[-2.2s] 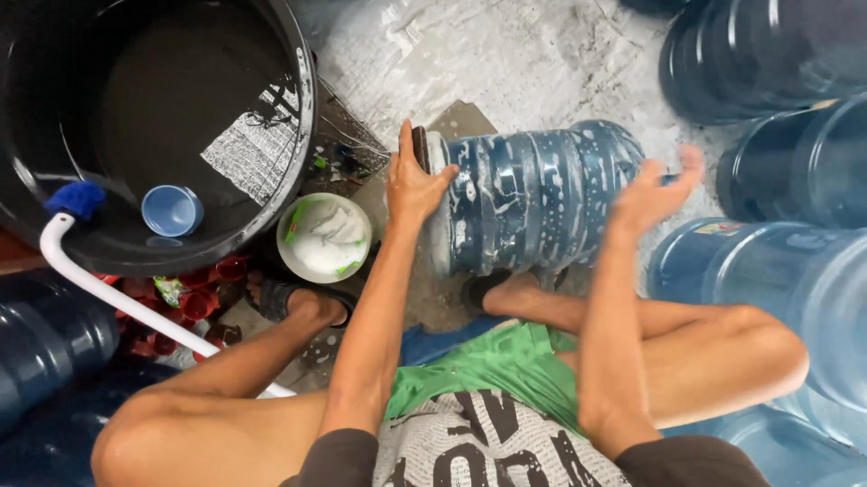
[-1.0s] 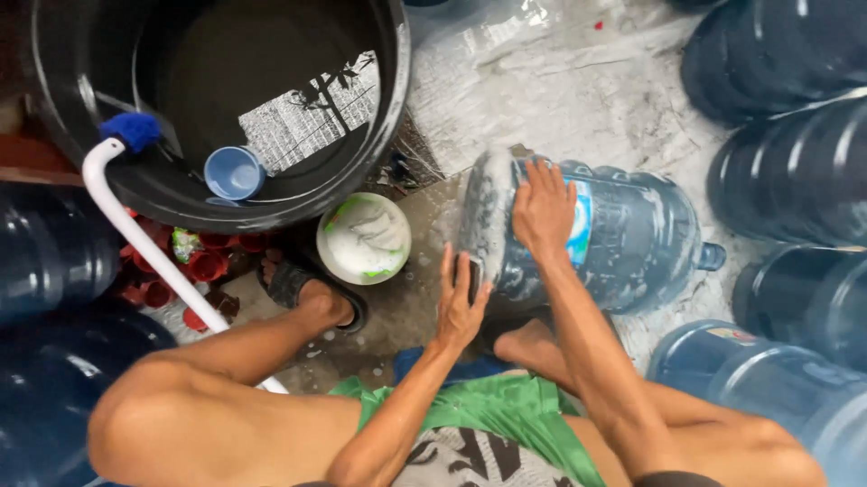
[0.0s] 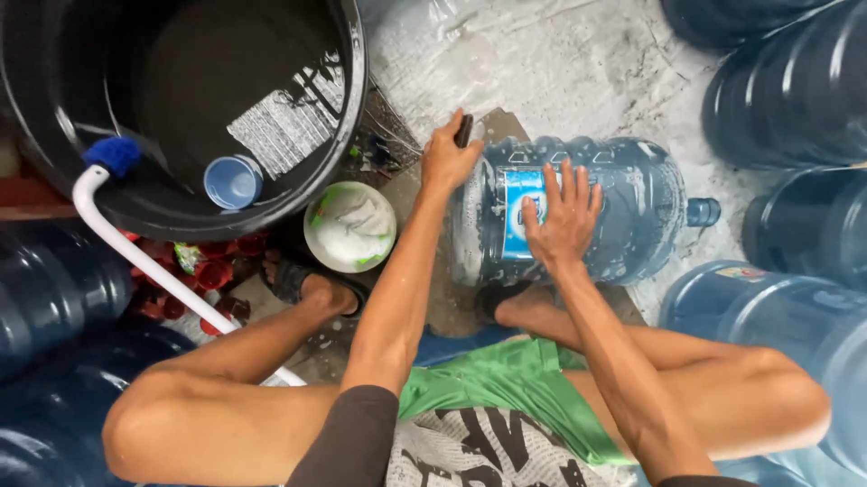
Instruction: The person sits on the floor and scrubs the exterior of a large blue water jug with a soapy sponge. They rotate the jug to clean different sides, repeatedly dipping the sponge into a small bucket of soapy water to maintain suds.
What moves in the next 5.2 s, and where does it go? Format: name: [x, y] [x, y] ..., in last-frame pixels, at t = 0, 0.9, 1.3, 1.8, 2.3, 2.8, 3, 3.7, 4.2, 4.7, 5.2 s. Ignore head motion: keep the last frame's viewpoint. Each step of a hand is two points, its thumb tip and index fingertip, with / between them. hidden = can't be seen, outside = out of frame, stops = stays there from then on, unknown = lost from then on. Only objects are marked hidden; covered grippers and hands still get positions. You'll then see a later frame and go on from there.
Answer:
large blue water jug with Aqua label: [569, 212] [584, 202] [579, 194] [578, 182] [569, 175] [562, 176] [541, 205] [523, 202] [530, 209] [523, 199] [540, 197]
dark soapy sponge: [463, 131] [471, 118] [468, 143] [455, 153] [450, 223] [450, 252] [468, 180] [442, 171] [460, 245] [455, 168] [437, 167]
left hand: [480, 149]/[459, 113] [485, 145]/[479, 108] [487, 174]/[479, 134] [476, 185]/[451, 152] [467, 219]/[442, 189] [466, 243]/[438, 219] [472, 190]/[456, 153] [448, 179]/[444, 162] [465, 225]/[462, 215] [449, 203]/[442, 182] [458, 191]/[439, 155]
right hand: [525, 198]/[547, 166] [535, 183]/[547, 156] [534, 160]/[542, 138] [535, 140]/[540, 122] [538, 122]/[540, 106] [535, 135]/[539, 116] [530, 193]/[535, 164] [527, 214]/[539, 182] [531, 211]/[540, 180] [530, 203]/[539, 173] [530, 193]/[537, 163]

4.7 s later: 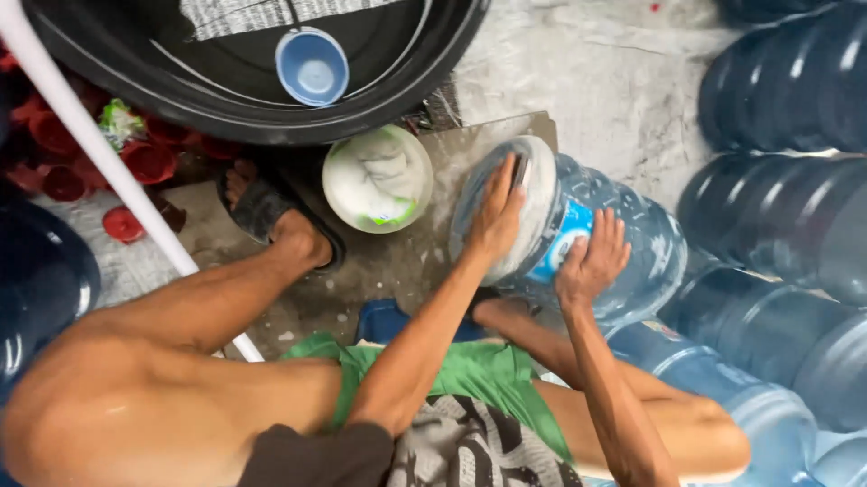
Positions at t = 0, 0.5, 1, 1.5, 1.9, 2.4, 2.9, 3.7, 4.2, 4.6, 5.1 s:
large blue water jug with Aqua label: [574, 233] [593, 238] [610, 251] [618, 250] [618, 252] [557, 225] [567, 242] [579, 238] [569, 247] [573, 257] [574, 250]
dark soapy sponge: [518, 173] [529, 174] [522, 224] [538, 251] [562, 202] [558, 209] [357, 148] [578, 207] [602, 199] [610, 209] [668, 195]
left hand: [500, 206]/[492, 179] [539, 207]/[537, 163] [538, 233]/[531, 183] [554, 251]/[571, 211] [578, 229]/[596, 187] [557, 225]/[579, 186] [381, 163]/[359, 135] [593, 217]/[606, 192] [601, 189]/[605, 162] [601, 199]/[606, 170] [665, 223]/[675, 181]
right hand: [583, 240]/[601, 215] [588, 231]/[604, 205] [586, 238]/[605, 213] [594, 226]/[607, 201] [635, 238]/[646, 221] [679, 264]/[657, 252] [707, 318]/[712, 311] [728, 311]/[713, 305] [716, 320]/[710, 318] [718, 332]/[709, 329] [723, 330]/[720, 327]

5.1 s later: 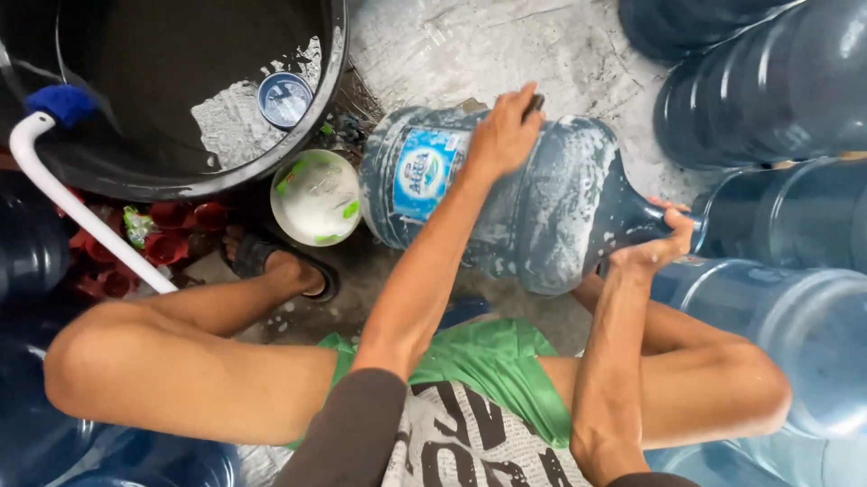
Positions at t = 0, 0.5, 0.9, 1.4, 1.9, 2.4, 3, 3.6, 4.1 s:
large blue water jug with Aqua label: [501, 196] [503, 185] [521, 169] [513, 161] [499, 162] [496, 159] [506, 147] [518, 154] [513, 160]
dark soapy sponge: [530, 107] [499, 185] [511, 203] [516, 167] [491, 48] [507, 133] [484, 167] [478, 135] [445, 116]
left hand: [538, 131]/[533, 94] [483, 171]/[470, 137] [510, 200]/[499, 157] [537, 169]/[530, 114] [508, 97]/[499, 42] [524, 155]/[522, 100] [512, 169]/[483, 124] [490, 153]/[472, 111] [464, 133]/[456, 89]
right hand: [670, 213]/[670, 212] [678, 196]/[675, 199] [683, 185]/[683, 187] [674, 160]/[695, 162] [616, 139]/[637, 140] [648, 132]/[665, 135] [654, 138]/[675, 145] [676, 162]/[688, 185] [683, 169]/[696, 152]

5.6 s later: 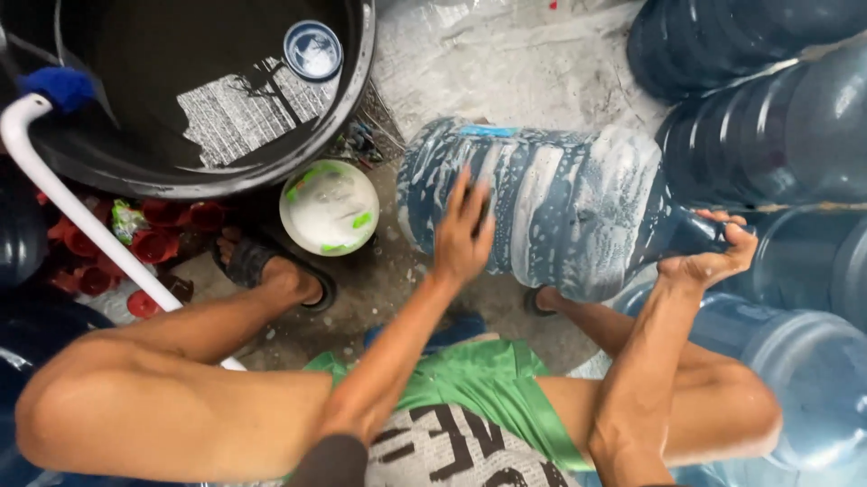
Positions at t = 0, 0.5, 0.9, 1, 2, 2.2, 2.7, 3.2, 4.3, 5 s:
large blue water jug with Aqua label: [542, 207] [540, 187] [582, 192] [589, 181] [620, 161] [613, 155] [608, 158] [604, 142] [578, 174] [599, 180]
dark soapy sponge: [477, 210] [484, 245] [580, 109] [556, 150] [549, 219] [689, 194] [625, 230] [635, 211] [640, 177] [641, 131]
left hand: [491, 204]/[487, 170] [505, 249]/[501, 221] [583, 136]/[595, 77] [569, 173]/[573, 118] [649, 177]/[660, 103] [650, 160]/[651, 125] [650, 156]/[640, 125] [650, 138]/[640, 104] [598, 176]/[620, 149] [627, 187]/[638, 155]
right hand: [732, 228]/[729, 227] [735, 199]/[727, 205] [698, 171]/[716, 178] [663, 137]/[692, 145] [503, 234]/[566, 192] [625, 199]/[671, 178] [569, 227]/[620, 214] [635, 203]/[652, 200] [644, 173]/[646, 147] [628, 116]/[628, 94]

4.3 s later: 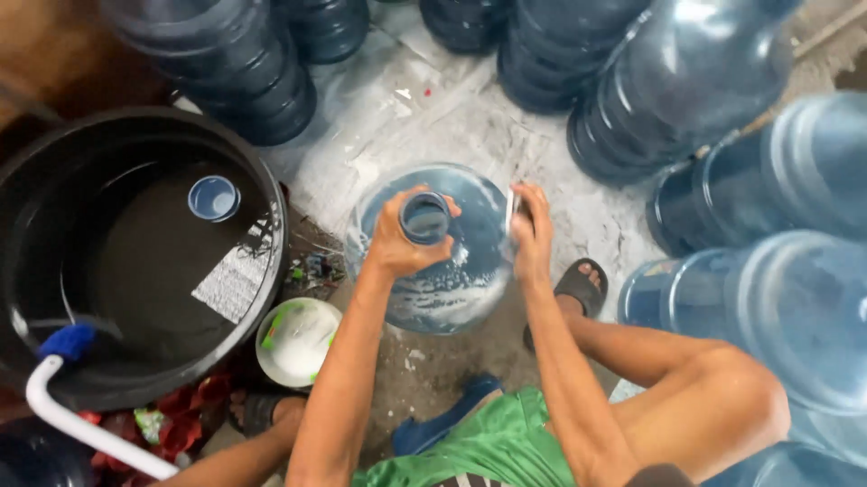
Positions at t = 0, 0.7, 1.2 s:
large blue water jug with Aqua label: [431, 249] [449, 246] [451, 234]
dark soapy sponge: [516, 214] [502, 177] [491, 287]
left hand: [450, 242]/[451, 217] [476, 240]/[467, 214] [474, 226]/[466, 211]
right hand: [514, 211]/[510, 188] [481, 173]/[477, 155] [479, 288]/[492, 232]

